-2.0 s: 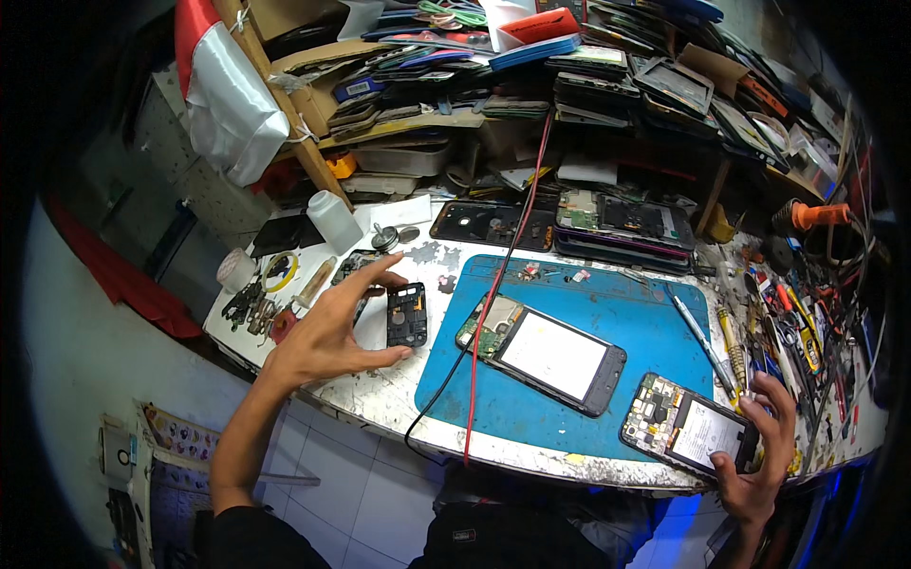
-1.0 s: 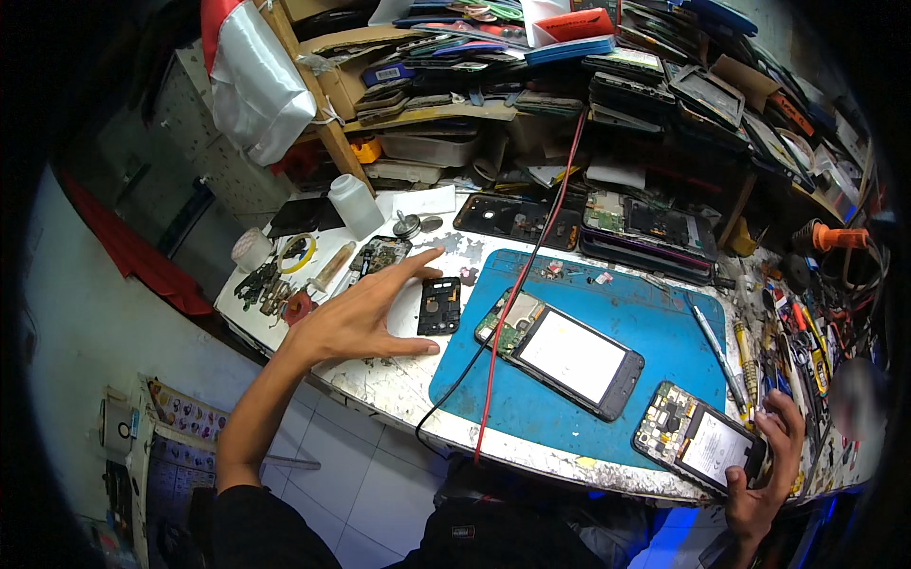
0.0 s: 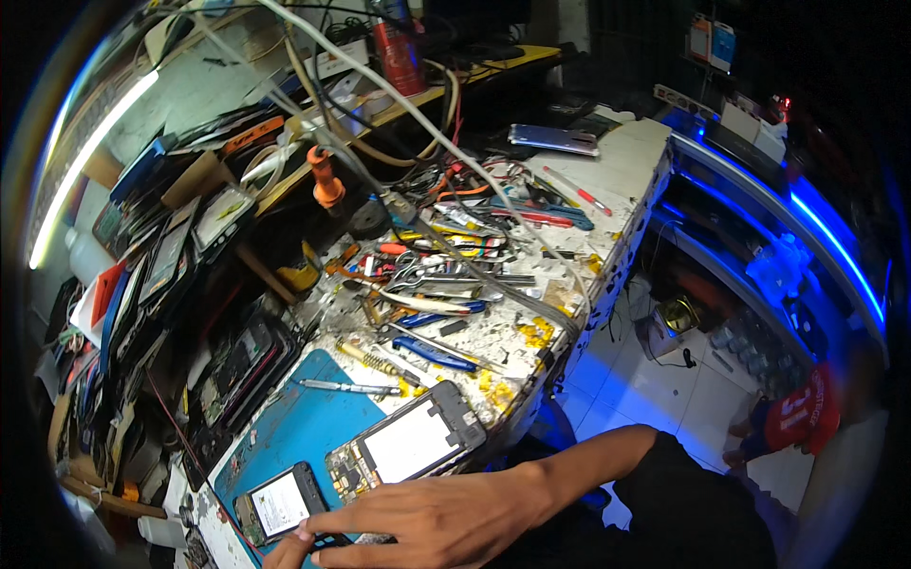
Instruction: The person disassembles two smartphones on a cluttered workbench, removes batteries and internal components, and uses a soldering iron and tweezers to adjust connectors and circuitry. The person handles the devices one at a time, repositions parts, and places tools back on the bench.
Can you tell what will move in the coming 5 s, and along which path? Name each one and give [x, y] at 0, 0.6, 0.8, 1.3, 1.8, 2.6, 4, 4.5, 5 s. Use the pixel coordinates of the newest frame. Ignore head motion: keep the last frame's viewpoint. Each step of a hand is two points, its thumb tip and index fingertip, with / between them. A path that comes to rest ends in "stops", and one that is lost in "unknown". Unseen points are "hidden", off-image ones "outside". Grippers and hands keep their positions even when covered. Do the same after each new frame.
small black plastic board cover: [327, 541] [331, 531] [328, 532] [331, 534] [416, 538] hidden hidden hidden hidden
opened smartphone with silver frame and white battery: [406, 447] [406, 447] [406, 447] [406, 447] [406, 447] [406, 447] [382, 462] [373, 477] [363, 482]
blue phone back cover with white inside: [552, 138] [550, 137] [557, 119] [587, 169] [583, 170] hidden hidden hidden hidden
green phone motherboard with cameras: [347, 474] [347, 474] [347, 474] [347, 474] [347, 474] [347, 474] [349, 501] [338, 508] [325, 502]
left hand: outside/[284, 561] [364, 566]/[277, 524] [366, 566]/[272, 525] [364, 565]/[269, 526] outside/[319, 556] [370, 565]/[314, 534] [376, 544]/[327, 470] [365, 543]/[316, 470] [352, 541]/[294, 458]
right hand: outside/[322, 552] [586, 155]/[575, 135] [601, 122]/[592, 105] [620, 173]/[618, 169] [473, 556]/[399, 480] [603, 120]/[603, 111] [437, 468]/[363, 432] [413, 503]/[361, 480] [400, 511]/[347, 484]

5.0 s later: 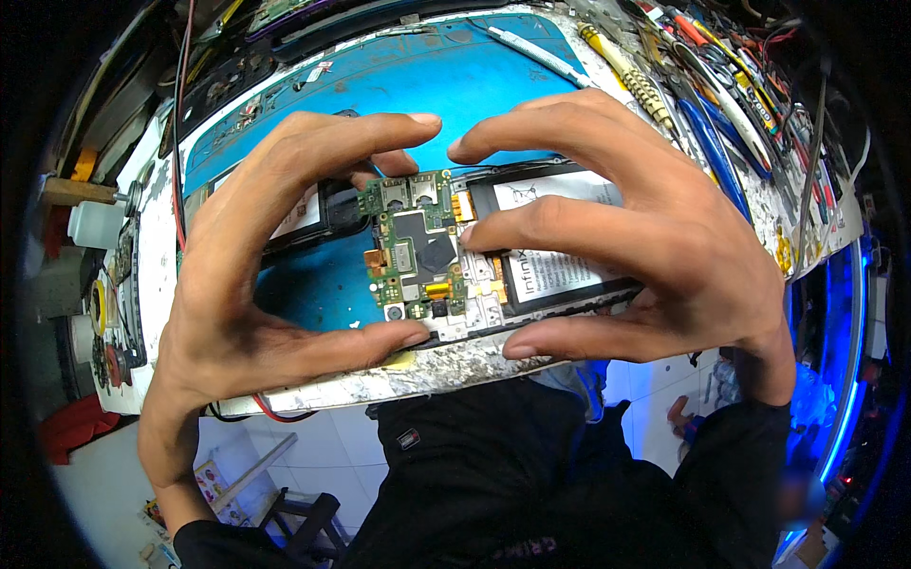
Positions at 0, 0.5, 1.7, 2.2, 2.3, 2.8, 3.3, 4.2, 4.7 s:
opened smartphone with silver frame and white battery: [520, 249] [552, 249] stops
green phone motherboard with cameras: [416, 248] [399, 228] [418, 226] [421, 228] [420, 228] [425, 229] [423, 217] [418, 232] [442, 235]
left hand: [390, 334]/[420, 119] [374, 307]/[402, 112] [399, 334]/[411, 94] [398, 337]/[418, 97] [399, 337]/[418, 95] [396, 338]/[422, 99] [381, 336]/[447, 272] [398, 341]/[400, 288] [402, 338]/[418, 284]
right hand: [529, 333]/[488, 234] [501, 282]/[466, 275] [502, 279]/[497, 271] [491, 283]/[470, 275] [491, 283]/[467, 269] [509, 263]/[488, 257] [524, 282]/[516, 261] [519, 249]/[462, 250] [558, 338]/[520, 263]

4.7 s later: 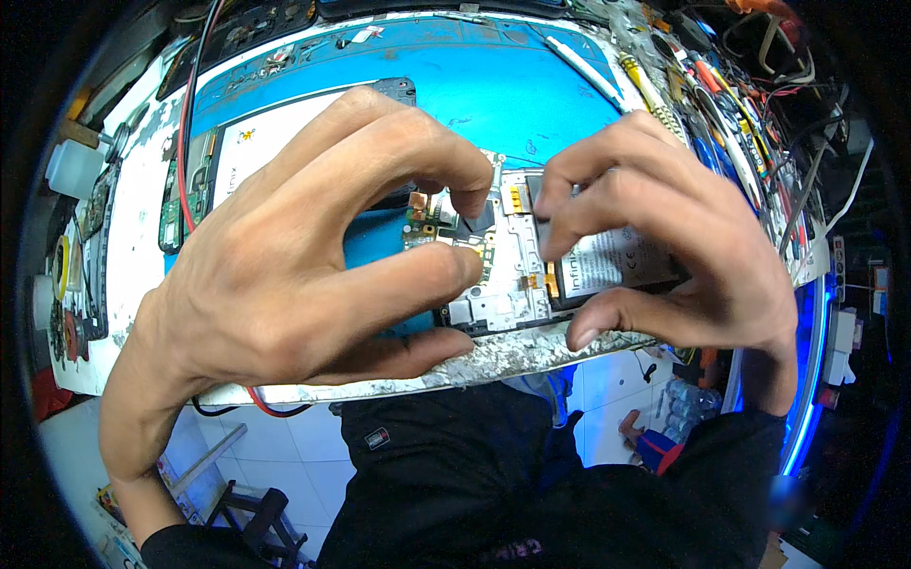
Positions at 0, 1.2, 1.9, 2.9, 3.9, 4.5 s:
opened smartphone with silver frame and white battery: [561, 248] [561, 248] [561, 248] [571, 207] [559, 188] [559, 188]
green phone motherboard with cameras: [451, 228] [450, 222] [448, 218] [481, 305] [494, 296] [494, 296]
left hand: [417, 328]/[460, 271] [413, 353]/[456, 283] [413, 351]/[457, 281] [474, 385]/[485, 223] [322, 358]/[317, 347] [240, 391]/[236, 384]
right hand: [581, 337]/[564, 262] [565, 344]/[565, 339] [558, 343]/[550, 320] [629, 223]/[632, 185] [407, 381]/[399, 365] [420, 461]/[371, 459]

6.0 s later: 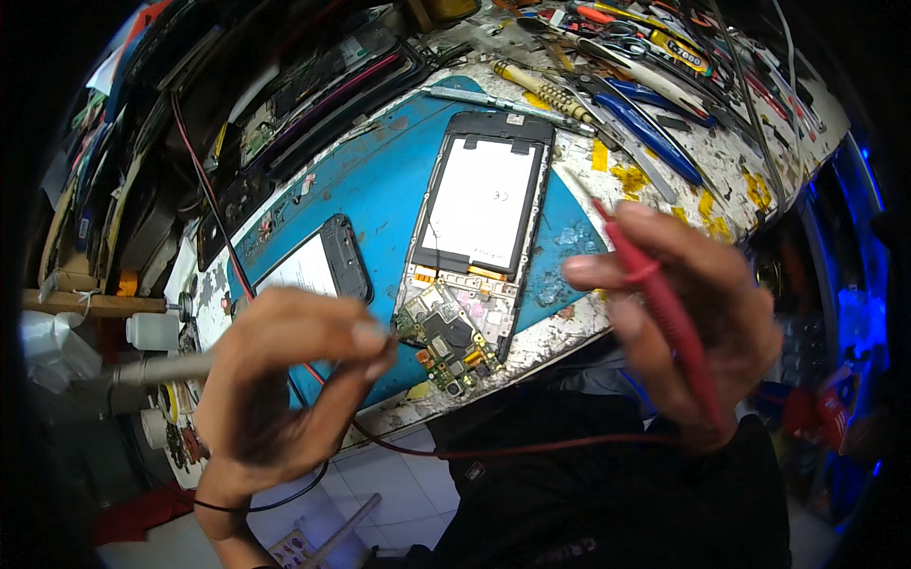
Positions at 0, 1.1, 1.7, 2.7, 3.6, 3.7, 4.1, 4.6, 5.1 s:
red multimeter probe: [666, 316] [653, 333] [661, 341] [668, 354] [635, 340] [635, 342] [645, 345] [685, 351] [671, 354]
gray-black multimeter probe: [228, 360] [349, 388] [359, 393] [378, 412] [439, 353] [437, 353] [427, 360] [359, 389] [358, 393]
left hand: [386, 360]/[374, 328] [481, 369]/[493, 315] [484, 373]/[496, 324] [480, 374]/[504, 331] [489, 359]/[516, 310] [490, 359]/[517, 309] [489, 359]/[514, 311] [483, 361]/[491, 321] [482, 370]/[500, 320]
right hand: [598, 341]/[606, 219] [550, 320]/[565, 297] [554, 327]/[560, 303] [549, 320]/[556, 312] [549, 347]/[564, 308] [544, 345]/[564, 306] [547, 343]/[552, 299] [566, 323]/[572, 309] [560, 335]/[565, 314]

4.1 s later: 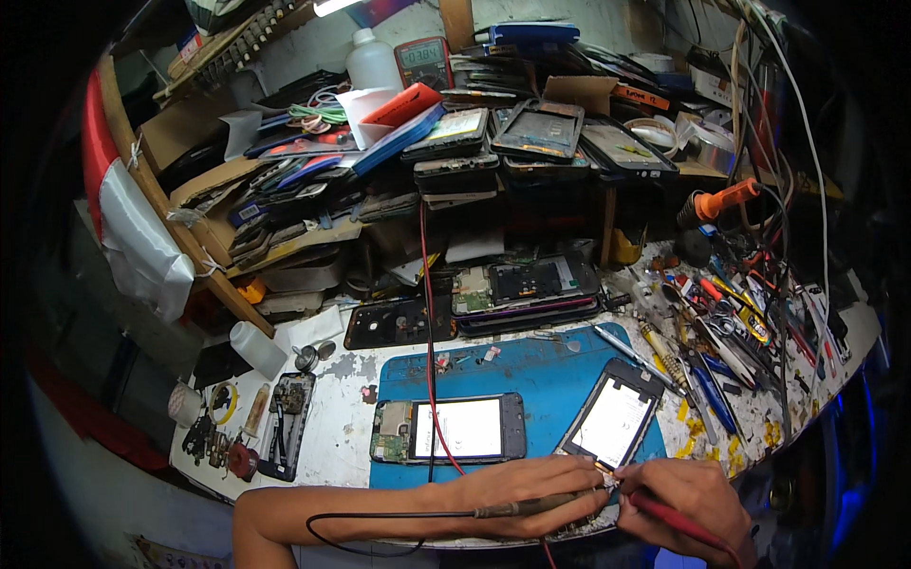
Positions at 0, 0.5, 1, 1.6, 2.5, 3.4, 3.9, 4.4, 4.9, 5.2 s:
red multimeter probe: [675, 519] [708, 551] [704, 566] outside outside [667, 529] [669, 528] [676, 558] hidden hidden
gray-black multimeter probe: [530, 505] [494, 508] [495, 511] [501, 510] [498, 511] [522, 494] [523, 495] [499, 498] [527, 495] [531, 493]

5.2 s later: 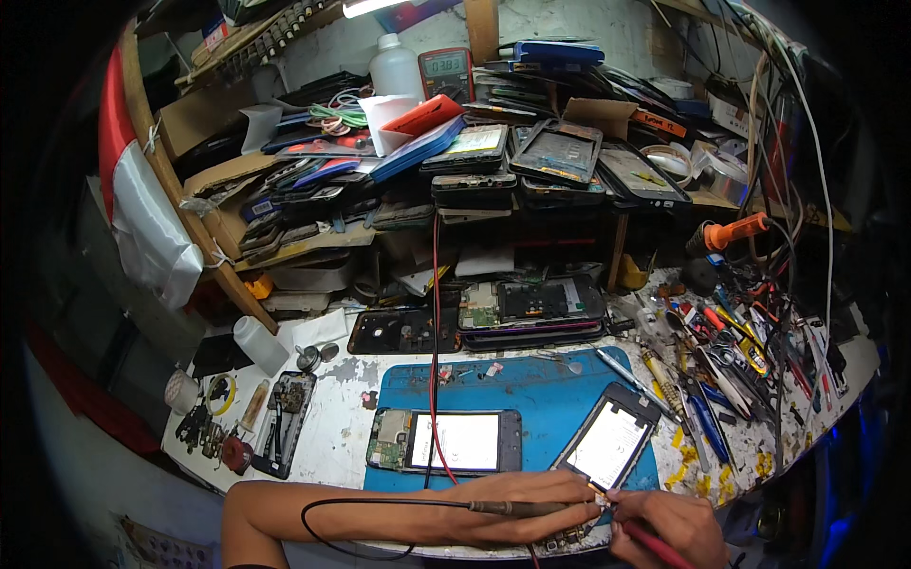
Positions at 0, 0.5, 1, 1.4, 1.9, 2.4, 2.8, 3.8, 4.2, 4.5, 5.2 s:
opened smartphone with silver frame and white battery: [605, 450] [605, 450] [605, 450] [605, 450] [590, 463] [584, 497] [553, 508] [543, 507] [508, 515] [495, 518] [490, 518]
green phone motherboard with cameras: [564, 535] [564, 535] [564, 535] [564, 535] [552, 514] [527, 515] [490, 514] [477, 513] [443, 510] stops
red multimeter probe: hidden hidden outside outside outside outside [418, 568] hidden hidden hidden hidden
gray-black multimeter probe: [522, 508] [453, 485] hidden hidden hidden hidden hidden hidden hidden hidden hidden
left hand: [561, 528]/[596, 505] [547, 504]/[588, 491] [133, 484]/[111, 409] [277, 551]/[246, 544] outside outside [301, 537]/[303, 534] [329, 552]/[293, 536] outside/[422, 502] [434, 557]/[446, 482] [421, 543]/[459, 485]
right hand: [618, 533]/[622, 514] outside [644, 540]/[640, 525] [648, 464]/[604, 405] [654, 459]/[588, 412] [637, 515]/[608, 442] [597, 541]/[581, 466] [593, 552]/[593, 469] [557, 554]/[558, 481] [553, 559]/[550, 482] [544, 564]/[547, 484]

